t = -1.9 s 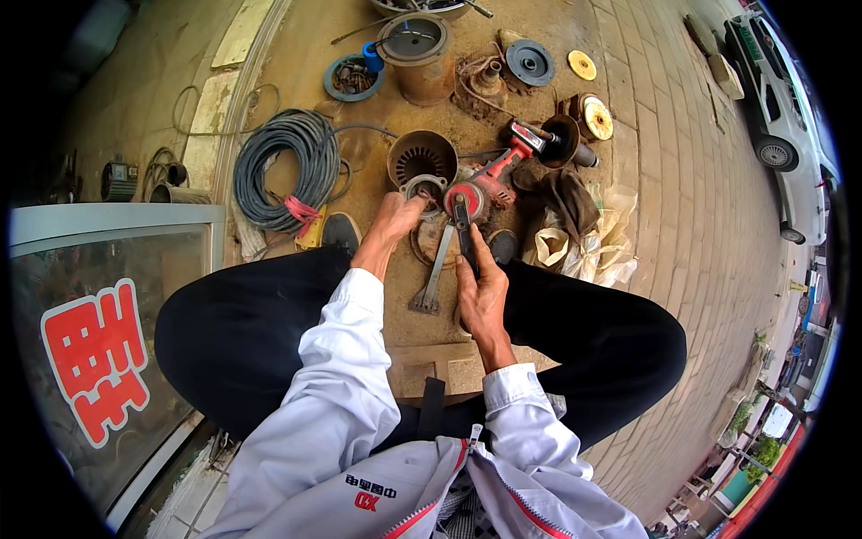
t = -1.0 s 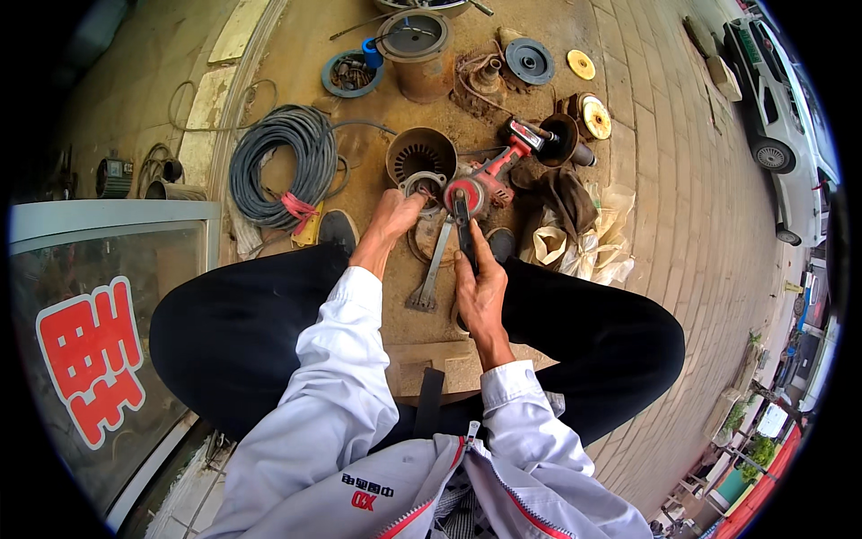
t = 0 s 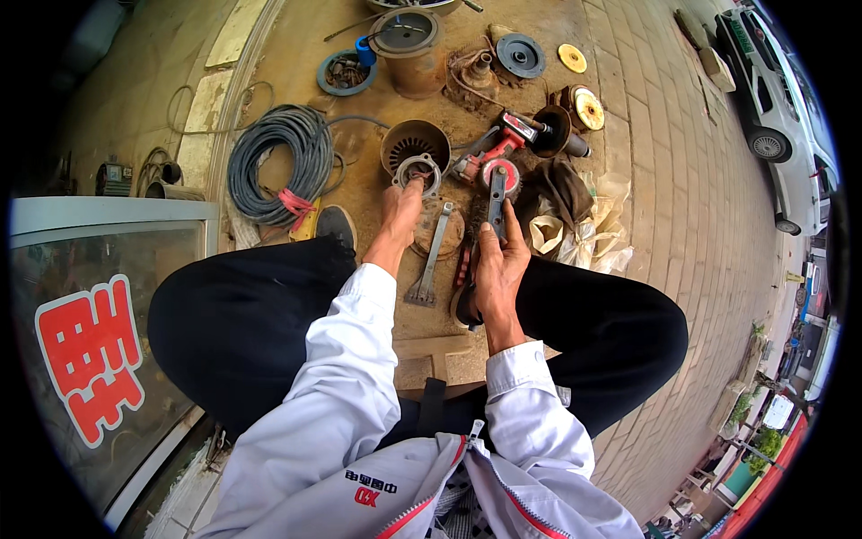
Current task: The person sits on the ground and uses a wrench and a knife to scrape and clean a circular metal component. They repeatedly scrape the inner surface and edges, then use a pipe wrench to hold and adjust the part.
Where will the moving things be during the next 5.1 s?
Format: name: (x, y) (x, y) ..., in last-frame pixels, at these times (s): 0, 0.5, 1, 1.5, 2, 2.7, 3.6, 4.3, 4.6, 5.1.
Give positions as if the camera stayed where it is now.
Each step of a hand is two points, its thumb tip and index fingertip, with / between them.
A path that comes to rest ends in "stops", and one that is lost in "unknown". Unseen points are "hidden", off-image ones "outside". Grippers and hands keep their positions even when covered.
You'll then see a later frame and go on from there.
red wire cup brush with dark flat handle: (498, 190) (457, 201) (459, 193) (465, 177) (461, 188) (487, 171) (459, 200) (472, 194) (459, 212) (460, 206)
left hand: (419, 175)/(410, 197) (425, 172)/(421, 193) (423, 176)/(424, 194) (425, 172)/(423, 190) (425, 176)/(424, 194) (423, 177)/(423, 191) (412, 169)/(410, 179) (425, 175)/(430, 184) stops
right hand: (484, 231)/(499, 205) (453, 242)/(469, 212) (451, 234)/(467, 207) (454, 225)/(468, 202) (451, 230)/(468, 205) (474, 209)/(489, 188) (450, 241)/(466, 214) (464, 233)/(477, 208) (459, 251)/(472, 226) (460, 243)/(475, 219)

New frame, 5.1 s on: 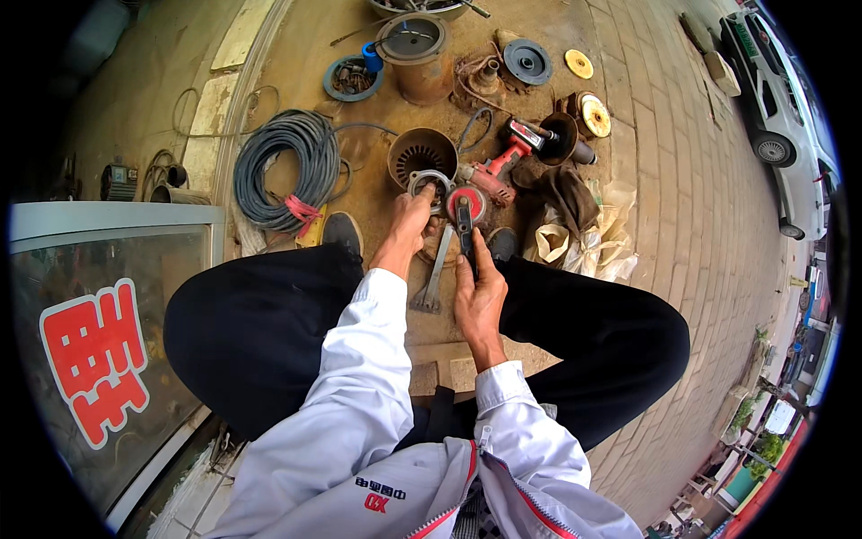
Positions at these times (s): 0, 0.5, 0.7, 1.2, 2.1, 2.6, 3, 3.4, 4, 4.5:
red wire cup brush with dark flat handle: (465, 216) (468, 198) (469, 184) (468, 205) (470, 194) (462, 219) (473, 180) (473, 208) (468, 183) (469, 196)
right hand: (465, 253)/(480, 228) (466, 234)/(478, 210) (465, 237)/(477, 213) (465, 242)/(481, 215) (464, 243)/(479, 217) (463, 248)/(479, 222) (468, 226)/(485, 202) (469, 251)/(485, 225) (463, 230)/(478, 206) (464, 243)/(480, 216)

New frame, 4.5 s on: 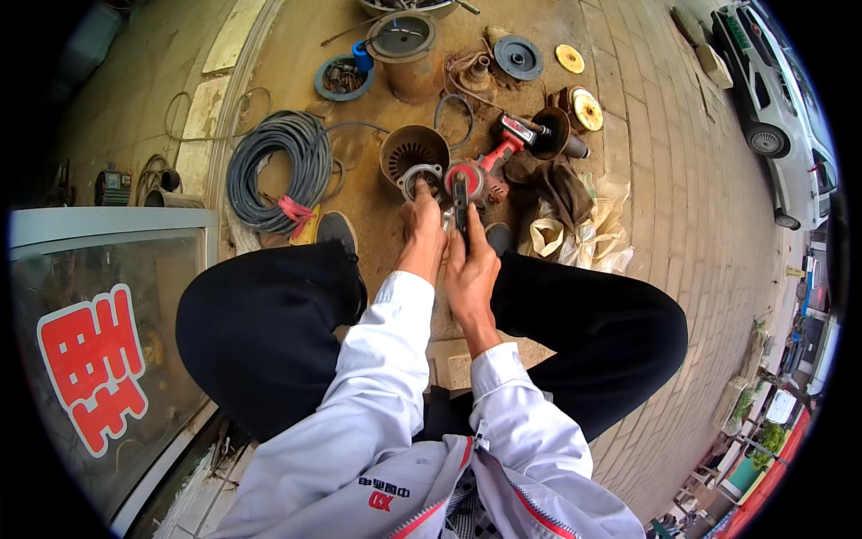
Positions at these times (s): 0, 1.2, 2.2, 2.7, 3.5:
red wire cup brush with dark flat handle: (462, 191) (465, 177) (467, 182) (455, 188) (449, 207)
left hand: (417, 178)/(427, 187) (418, 176)/(432, 187) (429, 184)/(409, 177) (412, 184)/(397, 195) (419, 181)/(420, 190)
right hand: (458, 239)/(474, 212) (461, 221)/(476, 196) (461, 219)/(476, 194) (453, 231)/(464, 205) (449, 244)/(462, 213)

